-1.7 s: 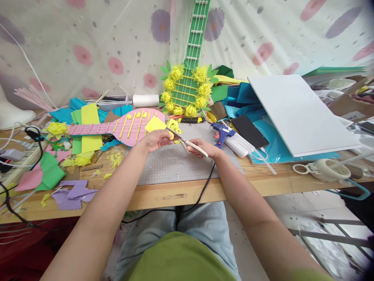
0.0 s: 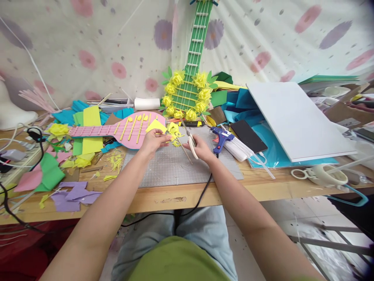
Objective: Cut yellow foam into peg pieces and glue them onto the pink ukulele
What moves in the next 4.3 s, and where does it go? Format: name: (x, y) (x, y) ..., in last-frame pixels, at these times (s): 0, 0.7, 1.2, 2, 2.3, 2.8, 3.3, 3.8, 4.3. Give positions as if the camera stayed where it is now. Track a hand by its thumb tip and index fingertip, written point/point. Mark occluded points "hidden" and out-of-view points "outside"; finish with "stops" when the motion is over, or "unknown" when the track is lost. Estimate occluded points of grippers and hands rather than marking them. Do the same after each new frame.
white-handled scissors: (190, 140) (182, 146) (182, 147) (187, 141) (189, 137) (190, 136) (190, 136) (195, 134) (193, 142)
small yellow foam peg piece: (169, 137) (167, 138) (166, 138) (167, 141) (177, 144) (179, 143) (179, 144) (130, 129) (121, 132)
left hand: (172, 137)/(163, 133) (170, 141)/(159, 137) (169, 141)/(159, 137) (170, 142)/(157, 133) (178, 144)/(167, 135) (180, 145)/(170, 137) (180, 144)/(168, 137) (131, 130)/(118, 130) (121, 132)/(109, 135)
right hand: (184, 146)/(190, 144) (179, 155)/(186, 150) (180, 155)/(187, 151) (182, 148)/(190, 147) (179, 150)/(184, 142) (180, 148)/(186, 142) (182, 147)/(186, 144) (195, 140)/(198, 138) (187, 141)/(189, 136)

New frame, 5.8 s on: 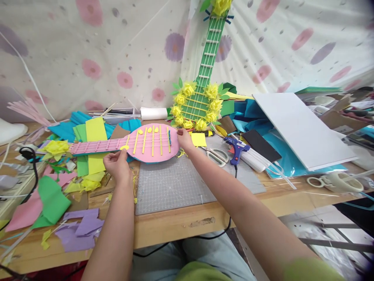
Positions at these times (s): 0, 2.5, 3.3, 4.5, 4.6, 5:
pink foam ukulele: (139, 144) (162, 155) (161, 155) (144, 144) (143, 144) (135, 142)
small yellow foam peg piece: (125, 148) (157, 142) hidden hidden hidden hidden
left hand: (124, 148)/(114, 155) (162, 143)/(151, 135) unknown
right hand: (177, 136)/(176, 131) (196, 141)/(195, 139) (195, 142)/(194, 139) (189, 130)/(189, 132) (191, 131)/(191, 132) (197, 144)/(196, 145)

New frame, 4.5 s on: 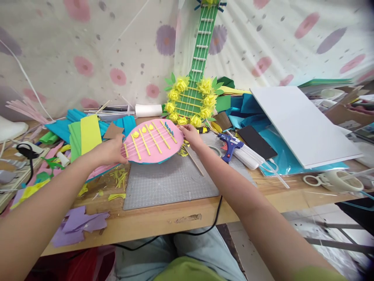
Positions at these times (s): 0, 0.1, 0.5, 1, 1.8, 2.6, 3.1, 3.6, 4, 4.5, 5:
pink foam ukulele: (135, 142) (134, 141) (127, 139) stops
bunch of yellow foam scraps: (183, 151) (183, 151) (183, 151) (183, 151) (180, 148) (174, 154) (174, 153) (174, 155) stops
right hand: (180, 127)/(181, 129) (183, 128)/(183, 129) (190, 141)/(189, 142) (180, 133)/(177, 129) (181, 147)/(182, 141) (175, 152)/(176, 145) (174, 153)/(175, 146) (173, 153)/(174, 148) (176, 153)/(175, 152) (178, 152)/(177, 148) (182, 151)/(181, 147)

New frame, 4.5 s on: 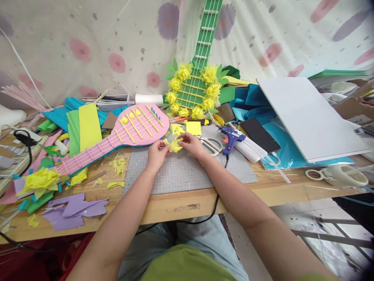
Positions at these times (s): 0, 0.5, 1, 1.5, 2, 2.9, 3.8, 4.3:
thin wooden stick: (197, 156) (197, 156) (197, 156) hidden hidden hidden (194, 142) (201, 134)
bunch of yellow foam scraps: (175, 143) (176, 142) (176, 143) (176, 145) (173, 143) (173, 144) (182, 131) (182, 132)
left hand: (171, 144)/(169, 143) (170, 144)/(167, 142) (172, 144)/(169, 142) (173, 146)/(170, 145) (173, 145)/(168, 141) (177, 150)/(175, 140) (179, 132)/(182, 125) (186, 131)/(181, 133)
right hand: (178, 143)/(178, 139) (182, 142)/(181, 138) (181, 141)/(179, 137) (178, 145)/(176, 140) (174, 144)/(174, 136) (176, 148)/(176, 144) (196, 151)/(194, 148) (200, 144)/(199, 141)

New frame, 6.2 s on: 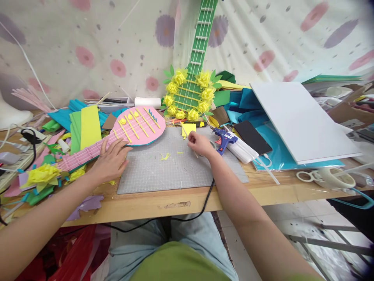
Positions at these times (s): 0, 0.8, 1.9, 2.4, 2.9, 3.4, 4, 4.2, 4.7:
folded yellow foam square: (188, 130) (188, 130) (188, 130) (188, 130) (188, 129) (186, 124) (165, 147) (165, 147) (167, 146)
thin wooden stick: (190, 143) (190, 142) (192, 142) (188, 147) (176, 146) stops
bunch of yellow foam scraps: (132, 164) (107, 169) (104, 166) (97, 171) stops
left hand: (128, 159)/(134, 151) (174, 161)/(177, 150) (135, 174)/(130, 160) (163, 143)/(163, 144) (169, 141)/(164, 154) (163, 138)/(161, 142) (159, 144)/(157, 135) (160, 141)/(158, 134) (166, 145)/(164, 135)
right hand: (191, 144)/(190, 141) (190, 145)/(190, 143) (192, 143)/(191, 142) (187, 145)/(186, 144) (189, 131)/(197, 125) (188, 126)/(188, 121) (173, 151)/(174, 141) (172, 151)/(172, 141) (174, 147)/(174, 144)

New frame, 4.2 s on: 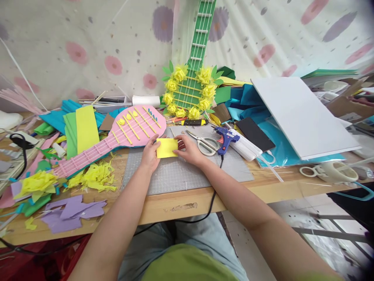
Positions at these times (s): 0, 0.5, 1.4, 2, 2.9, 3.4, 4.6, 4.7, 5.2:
white-handled scissors: (203, 143) (203, 143) (199, 140) (202, 123) (192, 136) (182, 136) (178, 149) (179, 148) (182, 145)
folded yellow foam square: (167, 148) (169, 146) (168, 149) (168, 147) (152, 134) (145, 134) (148, 134) (149, 135) (154, 135)
blue hot glue gun: (227, 137) (227, 137) (227, 137) (224, 144) (218, 141) stops
left hand: (162, 142)/(159, 134) (169, 145)/(166, 135) (169, 151)/(166, 146) (165, 150)/(163, 149) (152, 137)/(151, 131) (145, 136)/(149, 130) (149, 136)/(149, 131) (151, 136)/(151, 131) (155, 137)/(156, 133)
right hand: (175, 151)/(174, 141) (177, 147)/(176, 144) (204, 143)/(204, 138) (201, 126)/(207, 126) (189, 139)/(189, 131) (178, 139)/(181, 139) (181, 145)/(175, 161) (184, 142)/(177, 161) (186, 136)/(177, 157)

